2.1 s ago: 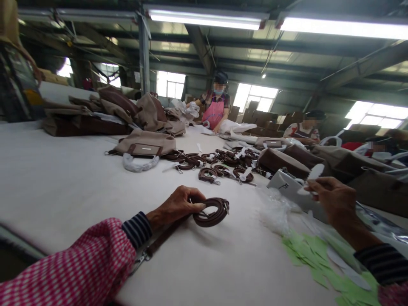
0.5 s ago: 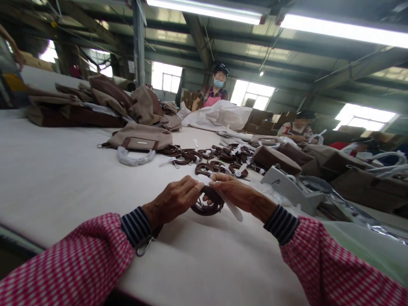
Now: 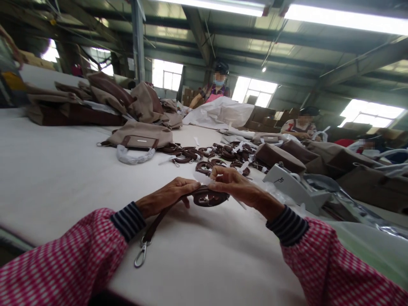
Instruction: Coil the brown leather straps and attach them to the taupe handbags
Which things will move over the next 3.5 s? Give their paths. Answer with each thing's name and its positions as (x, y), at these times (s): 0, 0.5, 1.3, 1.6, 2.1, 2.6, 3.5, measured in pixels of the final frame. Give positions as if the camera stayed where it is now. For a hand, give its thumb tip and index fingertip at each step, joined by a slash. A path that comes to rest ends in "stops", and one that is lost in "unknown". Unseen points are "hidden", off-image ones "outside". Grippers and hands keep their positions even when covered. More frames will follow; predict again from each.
coiled brown leather strap: (209, 196) (201, 184) (202, 202) (215, 202) (214, 209) (213, 209) (209, 171)
white paper tie strip: (233, 196) (227, 179) (206, 189) (220, 213) (214, 207) (215, 206) (255, 166)
left hand: (202, 183)/(204, 197) (201, 179)/(198, 192) (209, 202)/(204, 205) (205, 212)/(205, 217) (208, 219)/(217, 218) (203, 216)/(204, 216) (207, 170)/(209, 174)
right hand: (209, 186)/(215, 184) (214, 174)/(221, 177) (209, 196)/(217, 201) (228, 215)/(228, 222) (219, 212)/(222, 217) (217, 216)/(225, 220) (241, 169)/(244, 172)

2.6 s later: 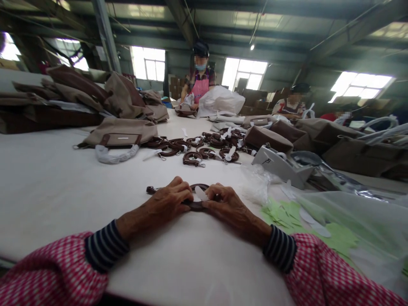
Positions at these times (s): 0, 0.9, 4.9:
coiled brown leather strap: (198, 197) (189, 161) hidden
white paper tie strip: (201, 194) (233, 149) hidden
left hand: (190, 205)/(191, 205) (186, 159)/(191, 163) unknown
right hand: (201, 203)/(210, 206) (219, 154)/(224, 157) unknown

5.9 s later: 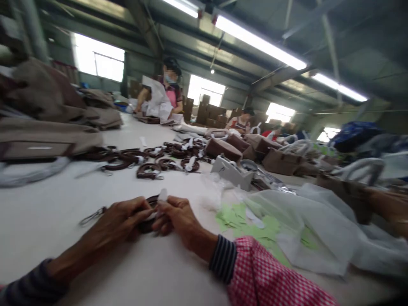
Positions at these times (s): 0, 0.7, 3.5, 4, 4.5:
coiled brown leather strap: (150, 213) (143, 218) hidden hidden (143, 213)
white paper tie strip: (161, 200) (146, 211) hidden hidden (146, 214)
right hand: (152, 199)/(154, 211) (142, 213)/(152, 219) unknown

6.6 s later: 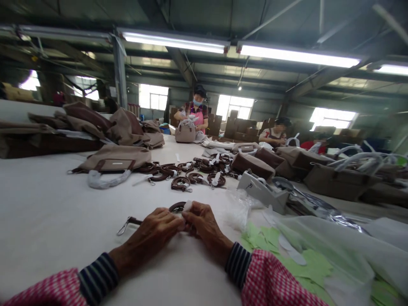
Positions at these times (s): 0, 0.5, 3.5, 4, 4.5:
coiled brown leather strap: (179, 212) (182, 212) (205, 199) hidden hidden
taupe handbag with wrapped handles: (115, 162) (115, 162) hidden (104, 285) (95, 249)
right hand: (182, 213)/(185, 217) (184, 210)/(186, 215) (200, 213)/(195, 199) (161, 209)/(158, 212) (114, 219)/(123, 216)

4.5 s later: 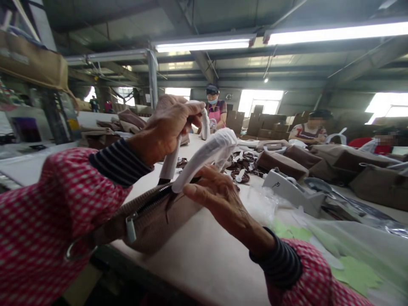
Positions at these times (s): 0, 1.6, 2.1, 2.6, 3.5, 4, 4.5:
taupe handbag with wrapped handles: (161, 211) hidden hidden (181, 237) (179, 235) stops

